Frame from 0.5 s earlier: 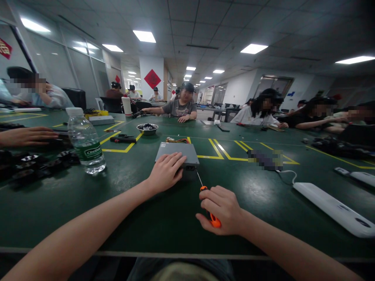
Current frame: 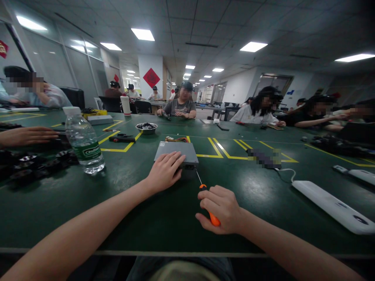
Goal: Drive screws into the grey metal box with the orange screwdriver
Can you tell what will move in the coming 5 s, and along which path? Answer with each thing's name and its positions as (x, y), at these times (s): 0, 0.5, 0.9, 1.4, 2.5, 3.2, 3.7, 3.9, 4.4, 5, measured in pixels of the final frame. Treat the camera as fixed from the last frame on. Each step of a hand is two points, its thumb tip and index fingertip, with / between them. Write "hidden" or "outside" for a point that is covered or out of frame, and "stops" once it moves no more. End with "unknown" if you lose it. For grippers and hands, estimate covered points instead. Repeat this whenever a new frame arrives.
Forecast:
left hand: (181, 170)/(186, 157) (180, 175)/(192, 169) (180, 176)/(193, 168) (179, 171)/(183, 157) stops
right hand: (199, 213)/(205, 211) (202, 207)/(206, 206) (203, 204)/(204, 205) (200, 207)/(203, 208) (196, 211)/(201, 207) (199, 210)/(205, 203) (197, 208)/(203, 206) (201, 203)/(200, 198) (195, 198)/(190, 190) (206, 196)/(203, 193)

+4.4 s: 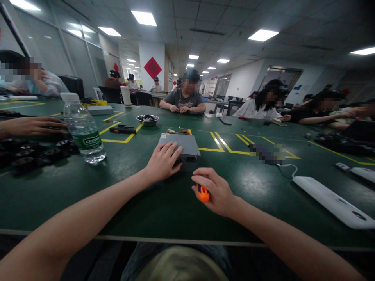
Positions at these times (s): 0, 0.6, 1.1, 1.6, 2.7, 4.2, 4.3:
orange and black screwdriver: (201, 183) (208, 181) (211, 182) (213, 184) (201, 183) (197, 176) (197, 176)
left hand: (180, 162)/(183, 148) (182, 162)/(183, 148) (196, 160)/(191, 151) (195, 159)/(190, 151) (183, 163)/(185, 148) stops
right hand: (196, 189)/(191, 181) (207, 188)/(205, 185) (207, 186)/(208, 186) (211, 188)/(213, 190) (199, 187)/(200, 188) (196, 187)/(192, 189) (195, 187)/(193, 189)

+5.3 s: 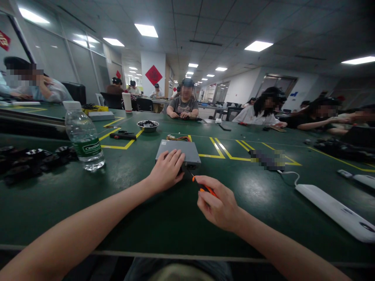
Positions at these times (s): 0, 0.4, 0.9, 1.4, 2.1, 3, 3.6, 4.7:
orange and black screwdriver: (199, 184) (200, 184) (199, 188) (199, 192) (198, 195) (197, 198) (209, 201) (206, 198)
right hand: (202, 195)/(198, 196) (202, 195)/(200, 197) (199, 199)/(199, 203) (201, 205)/(199, 205) (198, 209)/(196, 210) (195, 213)/(192, 208) (204, 219)/(209, 220) (203, 211)/(201, 211)

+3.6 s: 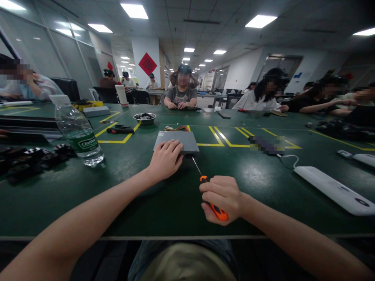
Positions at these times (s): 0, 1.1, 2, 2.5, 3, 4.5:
orange and black screwdriver: (207, 187) (204, 184) (208, 176) (208, 175) (209, 177) (214, 176)
right hand: (203, 203)/(207, 204) (201, 196)/(200, 196) (207, 186)/(204, 189) (209, 185)/(206, 185) (214, 188)/(214, 178) (215, 186)/(219, 176)

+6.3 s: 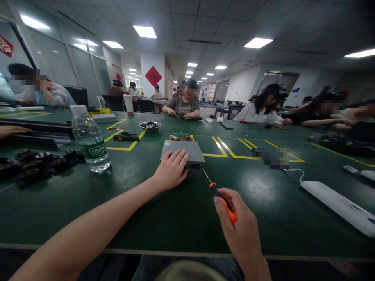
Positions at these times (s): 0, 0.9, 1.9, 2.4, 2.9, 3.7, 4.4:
right hand: (218, 200)/(217, 192) (222, 202)/(221, 195) (218, 199)/(219, 197) (218, 202)/(216, 202) (221, 199)/(223, 196) (218, 203)/(214, 202) (217, 200)/(214, 200)

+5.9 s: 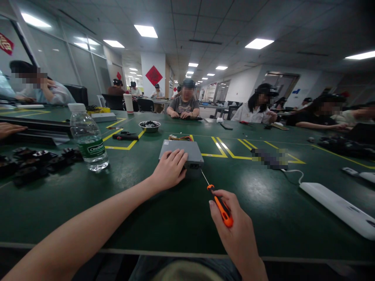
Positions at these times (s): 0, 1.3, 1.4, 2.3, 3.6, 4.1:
orange and black screwdriver: (214, 194) (202, 190) (203, 190) (201, 187) (200, 186) (202, 183)
right hand: (214, 203)/(214, 195) (203, 197)/(202, 193) (204, 198)/(203, 193) (204, 201)/(199, 200) (203, 195)/(197, 193) (202, 194)/(197, 196)

